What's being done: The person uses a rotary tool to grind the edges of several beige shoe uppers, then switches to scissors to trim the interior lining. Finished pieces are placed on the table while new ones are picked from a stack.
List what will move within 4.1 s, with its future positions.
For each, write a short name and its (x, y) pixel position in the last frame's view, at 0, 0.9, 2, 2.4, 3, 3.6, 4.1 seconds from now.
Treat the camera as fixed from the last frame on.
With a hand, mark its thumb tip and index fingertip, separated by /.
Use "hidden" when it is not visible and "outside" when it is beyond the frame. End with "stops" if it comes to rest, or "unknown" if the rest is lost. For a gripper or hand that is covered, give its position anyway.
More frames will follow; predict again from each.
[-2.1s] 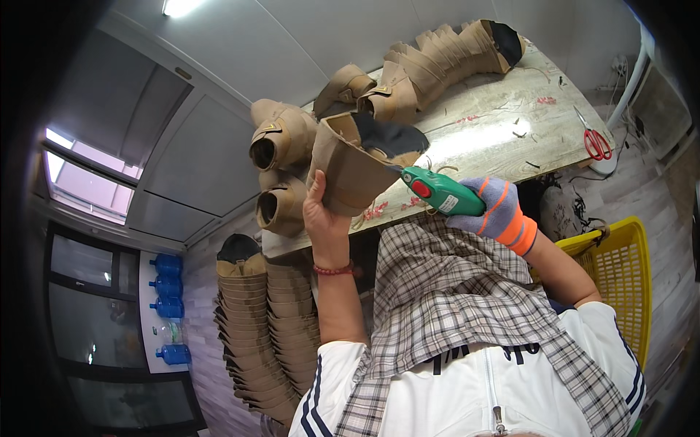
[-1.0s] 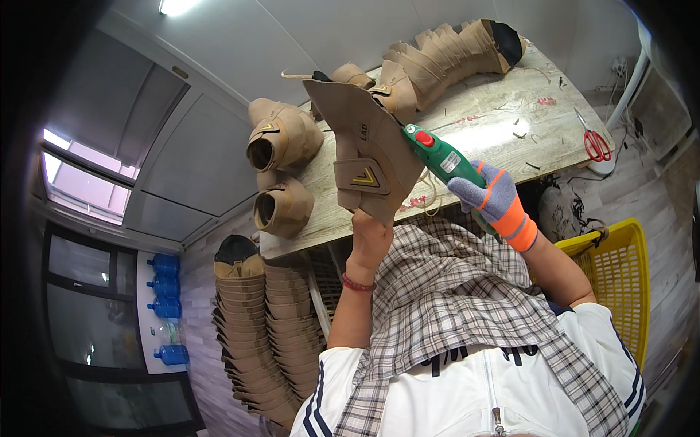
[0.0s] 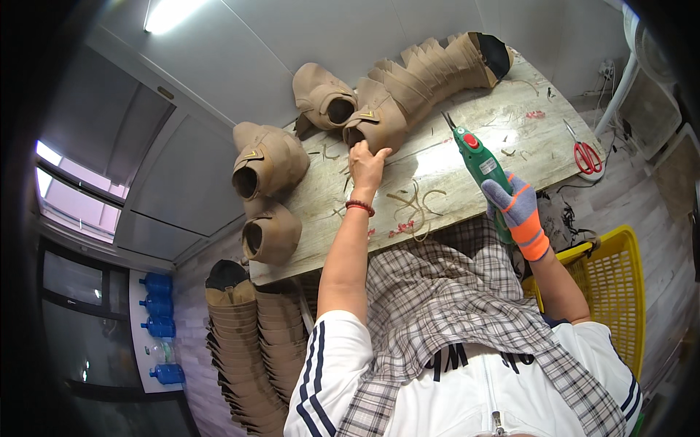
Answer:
green electric scissors: (481, 164) (467, 202) (437, 203) (433, 190) (439, 177) (474, 155) (495, 154)
beige shoe upper: (375, 118) (346, 177) (356, 173) (351, 172) (362, 159) (345, 120) (306, 113)
left hand: (390, 150)/(372, 149) (301, 180)/(309, 168) (315, 189)/(323, 168) (350, 206)/(340, 181) (386, 214)/(385, 211) (344, 173)/(333, 172) (395, 127)/(388, 122)
right hand: (482, 182)/(486, 188) (471, 228)/(483, 201) (441, 234)/(452, 200) (434, 222)/(445, 197) (439, 207)/(449, 195) (472, 174)/(475, 178) (494, 172)/(498, 180)

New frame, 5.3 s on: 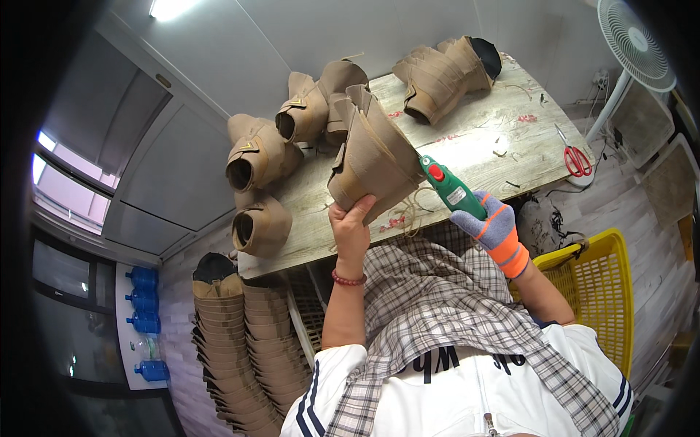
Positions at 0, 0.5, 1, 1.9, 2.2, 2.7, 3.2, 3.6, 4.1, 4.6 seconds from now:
green electric scissors: (452, 190) (459, 173) (473, 167) (449, 204) (443, 208) (446, 199) (458, 182) (448, 187) (454, 173) (474, 157)
beige shoe upper: (370, 158) (379, 155) (363, 182) (336, 191) (338, 191) (312, 141) (305, 88) (362, 138) (373, 132) (392, 148)
left hand: (367, 201)/(361, 187) (395, 222)/(393, 214) (341, 215)/(342, 201) (285, 198)/(294, 185) (287, 194)/(299, 181) (299, 160)/(293, 144) (295, 117)/(289, 106) (350, 166)/(346, 145) (392, 194)/(387, 188) (389, 217)/(388, 211)
right hand: (450, 216)/(463, 200) (459, 194)/(463, 195) (473, 192)/(481, 185) (453, 230)/(463, 204) (448, 235)/(459, 204) (446, 230)/(456, 199) (456, 211)/(466, 191) (446, 216)/(457, 194) (454, 200)/(460, 192) (475, 181)/(474, 182)

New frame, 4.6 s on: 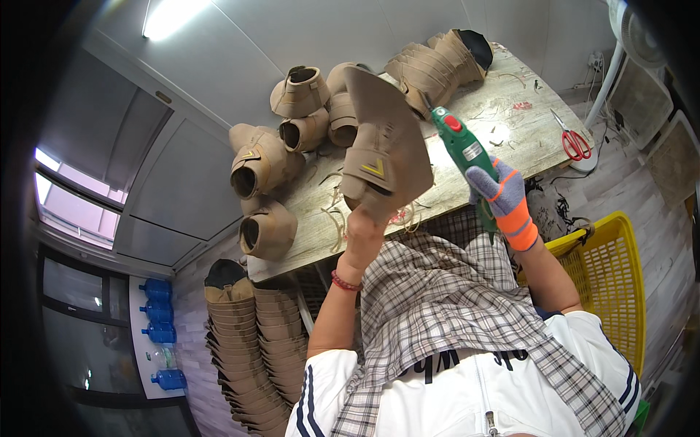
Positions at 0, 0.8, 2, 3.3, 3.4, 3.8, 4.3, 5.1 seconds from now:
green electric scissors: (464, 146) (454, 186) (435, 184) (503, 156) (502, 156) (497, 156) (474, 167) (426, 188)
beige shoe upper: (385, 144) (336, 170) (351, 150) (357, 56) stops
beige shoe upper: hidden hidden hidden (419, 88) (417, 87) (393, 101) (321, 149) (265, 204)
beige shoe upper: hidden hidden hidden hidden hidden (424, 86) (390, 129) (372, 193)
left hand: (386, 212)/(385, 206) (288, 173)/(296, 162) (332, 178)/(331, 158) (437, 103)/(428, 103) (433, 105)/(425, 114) (403, 123)/(390, 135) (304, 150)/(308, 140) (218, 226)/(220, 212)
right hand: (466, 170)/(467, 171) (455, 213)/(469, 186) (436, 215)/(445, 185) (499, 178)/(502, 173) (498, 178)/(502, 174) (495, 175)/(498, 174) (471, 189)/(483, 176) (430, 218)/(440, 186)

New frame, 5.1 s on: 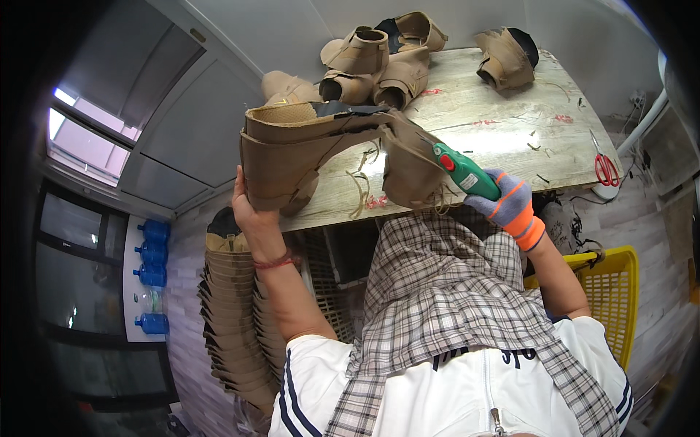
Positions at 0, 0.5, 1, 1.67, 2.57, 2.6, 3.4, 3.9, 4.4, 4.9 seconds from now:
green electric scissors: (465, 173) (475, 162) (490, 176) (517, 174) (531, 160) (530, 162) (537, 147) (535, 145) (496, 159) (514, 179)
beige shoe upper: (293, 156) (304, 143) (344, 129) (428, 105) (461, 104) (459, 103) (459, 113) (314, 38) (416, 94) (385, 118)
left hand: (237, 171)/(243, 156) (235, 160)/(240, 144) (274, 125)/(285, 112) (371, 96)/(396, 86) (456, 155)/(457, 149) (455, 152)/(455, 147) (442, 176)/(442, 156) (329, 59)/(315, 71) (396, 114)/(396, 94) (336, 101)/(346, 93)
right hand: (464, 203)/(479, 174) (474, 197)/(493, 162) (487, 208)/(508, 172) (506, 205)/(533, 176) (523, 184)/(530, 176) (522, 185)/(531, 178) (537, 163)/(531, 170) (535, 163)/(531, 170) (494, 185)/(503, 172) (508, 207)/(526, 182)

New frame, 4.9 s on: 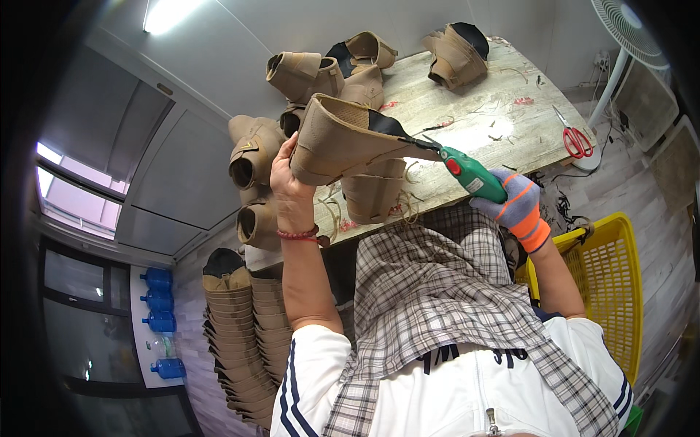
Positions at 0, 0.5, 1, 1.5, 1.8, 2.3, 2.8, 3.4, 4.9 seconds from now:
green electric scissors: (471, 175) (468, 177) (465, 176) (463, 177) (459, 177) (461, 168) (485, 153) (486, 158) (458, 190)
beige shoe upper: (337, 142) (341, 139) (350, 135) (355, 137) (358, 138) (382, 125) (358, 77) (284, 72) (290, 77)
beige shoe upper: (373, 191) (373, 191) (373, 191) (373, 191) (373, 191) (373, 191) (373, 191) (373, 191) (339, 176)
left hand: (289, 136)/(295, 127) (295, 135)/(302, 127) (307, 132)/(316, 122) unknown
right hand: (470, 204)/(485, 175) (468, 204)/(483, 176) (467, 207)/(478, 174) (466, 208)/(476, 176) (462, 206)/(473, 174) (460, 198)/(475, 166) (480, 180)/(488, 169) (483, 183)/(490, 172) (462, 216)/(474, 187)

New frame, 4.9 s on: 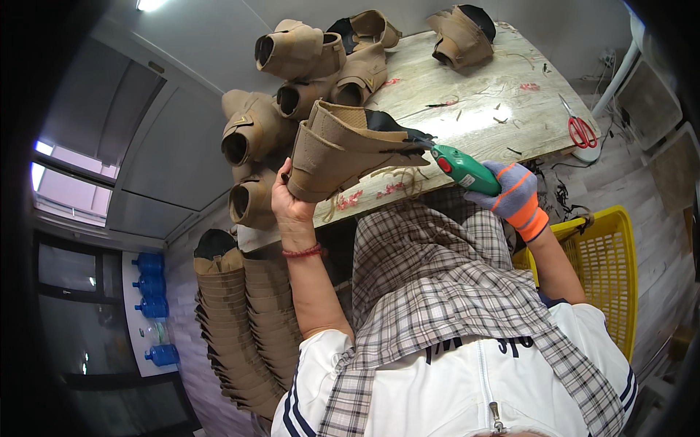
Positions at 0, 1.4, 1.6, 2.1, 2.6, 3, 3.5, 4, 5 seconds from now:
green electric scissors: (464, 170) (450, 173) (450, 166) (457, 144) (480, 126) (505, 122) (466, 143) (464, 139) (480, 154)
beige shoe upper: (339, 151) (361, 134) (364, 126) (381, 115) (405, 115) (392, 68) (395, 97) (394, 97) (355, 128)
left hand: (285, 160)/(297, 148) (302, 153)/(315, 138) (315, 156)/(324, 138) (373, 171)/(365, 150) (394, 186)/(396, 176) (392, 95)/(387, 86) (377, 126)/(374, 105) (400, 140)/(399, 129) (300, 117)/(315, 107)
right hand: (467, 197)/(480, 168) (453, 202)/(465, 169) (451, 199)/(463, 168) (456, 173)/(465, 158) (479, 142)/(480, 153) (503, 136)/(504, 150) (465, 167)/(476, 159) (464, 163)/(473, 163) (478, 177)/(492, 162)

